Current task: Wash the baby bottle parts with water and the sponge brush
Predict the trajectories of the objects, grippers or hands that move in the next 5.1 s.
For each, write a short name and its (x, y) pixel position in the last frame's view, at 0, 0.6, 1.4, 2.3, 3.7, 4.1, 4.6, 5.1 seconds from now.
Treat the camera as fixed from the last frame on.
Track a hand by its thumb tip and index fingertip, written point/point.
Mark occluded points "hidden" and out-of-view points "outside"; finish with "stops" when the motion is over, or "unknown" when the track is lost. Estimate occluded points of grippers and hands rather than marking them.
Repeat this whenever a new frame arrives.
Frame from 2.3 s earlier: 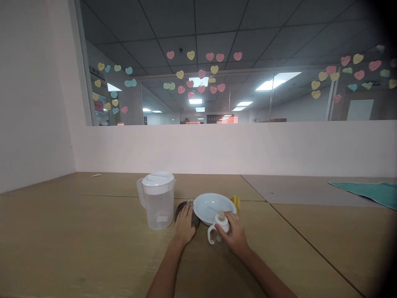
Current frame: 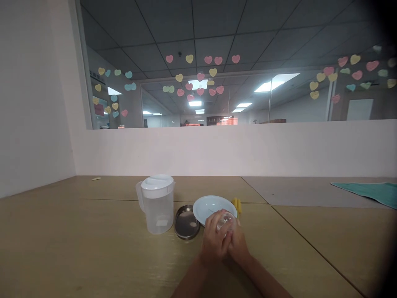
clear dome bottle cap: (226, 222) (224, 221) (218, 220) stops
left hand: (227, 232)/(232, 220) (224, 232)/(227, 220) (218, 230)/(212, 215) (221, 228)/(217, 213) (220, 228)/(215, 212) (220, 228)/(215, 211) stops
right hand: (222, 229)/(221, 215) (223, 229)/(222, 214) (214, 231)/(224, 212) (215, 229)/(224, 211) (218, 227)/(218, 211) stops

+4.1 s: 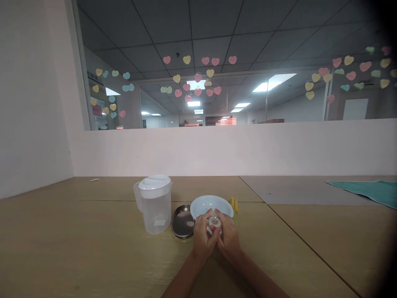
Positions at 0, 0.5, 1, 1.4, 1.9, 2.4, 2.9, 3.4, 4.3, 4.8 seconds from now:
clear dome bottle cap: (214, 221) (214, 220) (214, 219) (214, 220) (215, 219) (219, 220) (220, 218) (229, 204) (209, 212) hidden
left hand: (216, 227)/(212, 211) (215, 226)/(211, 211) (214, 225)/(211, 211) (214, 228)/(210, 211) (222, 240)/(206, 207) (225, 242)/(212, 210) (221, 239)/(215, 214) (225, 241)/(217, 216) (224, 240)/(217, 216) (219, 239)/(217, 215)
right hand: (215, 226)/(215, 211) (214, 225)/(214, 211) (213, 224)/(214, 211) (213, 225)/(214, 211) (214, 225)/(216, 209) (217, 224)/(218, 213) (218, 225)/(222, 211) (229, 211)/(234, 200) (224, 213)/(221, 219) (216, 224)/(217, 219)

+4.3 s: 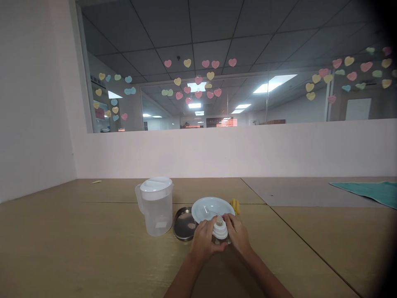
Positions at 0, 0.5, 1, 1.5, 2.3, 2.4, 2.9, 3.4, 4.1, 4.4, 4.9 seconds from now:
white bottle collar with nipple: (220, 226) (220, 226) (220, 225) (220, 224) (221, 225) (221, 224) (220, 225) (223, 225) (225, 226) (238, 219) (246, 213)
right hand: (225, 215)/(222, 221) (218, 226)/(218, 221) (221, 227)/(217, 219) (227, 221)/(222, 211) (222, 228)/(223, 210) (222, 228)/(223, 210) (219, 229)/(219, 216) (228, 224)/(223, 216) (223, 228)/(222, 217) (234, 220)/(238, 215) (238, 210)/(249, 208)

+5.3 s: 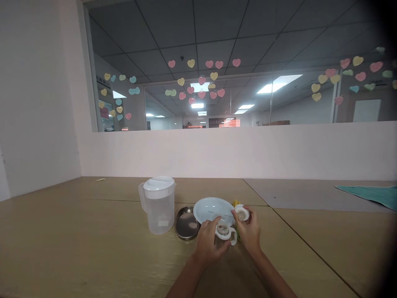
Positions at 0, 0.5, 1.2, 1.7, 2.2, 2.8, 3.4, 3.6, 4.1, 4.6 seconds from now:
white bottle collar with nipple: (241, 214) (234, 215) (234, 215) (239, 210) (237, 214) (235, 217) (234, 215) stops
right hand: (235, 211)/(242, 208) (228, 213)/(234, 209) (228, 214)/(231, 209) (241, 207)/(241, 204) (235, 210)/(237, 208) (230, 217)/(231, 210) stops

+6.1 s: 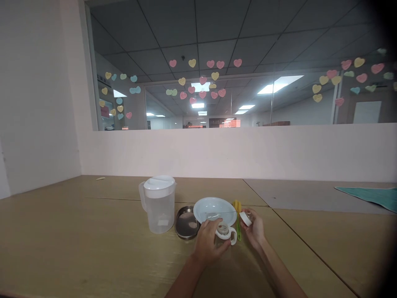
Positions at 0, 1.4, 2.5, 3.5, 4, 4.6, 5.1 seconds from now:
white bottle collar with nipple: hidden (245, 214) (234, 218) (247, 217) hidden hidden (246, 215)
left hand: (230, 243)/(224, 220) (229, 243)/(223, 220) (231, 245)/(223, 221) (230, 243)/(223, 220) (233, 248)/(220, 216) (176, 210)/(154, 207) (172, 207)/(146, 207)

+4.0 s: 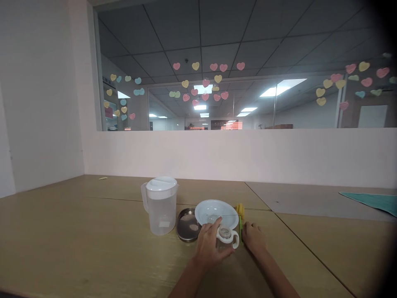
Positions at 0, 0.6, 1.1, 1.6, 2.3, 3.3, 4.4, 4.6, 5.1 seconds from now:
clear plastic pitcher with white lid: (162, 205) (162, 205) (161, 203) (173, 196) (184, 200) (190, 204) (190, 199) (192, 201) (199, 206)
white bottle collar with nipple: hidden hidden (248, 219) (231, 215) (228, 222) (224, 219) (224, 219) (224, 219) hidden
left hand: (234, 251)/(222, 219) (178, 211)/(156, 208) (173, 208)/(148, 208) (179, 209)/(156, 202) (183, 213)/(175, 202) (186, 217)/(184, 205) (192, 215)/(171, 201) (192, 218)/(173, 203) (194, 221)/(183, 207)
right hand: (246, 228)/(245, 229) (241, 229)/(241, 232) (243, 216)/(247, 214) (232, 219)/(228, 217) (231, 220)/(226, 218) (232, 221)/(228, 217) (223, 235)/(219, 222) (222, 233)/(217, 225) (224, 232)/(222, 221)

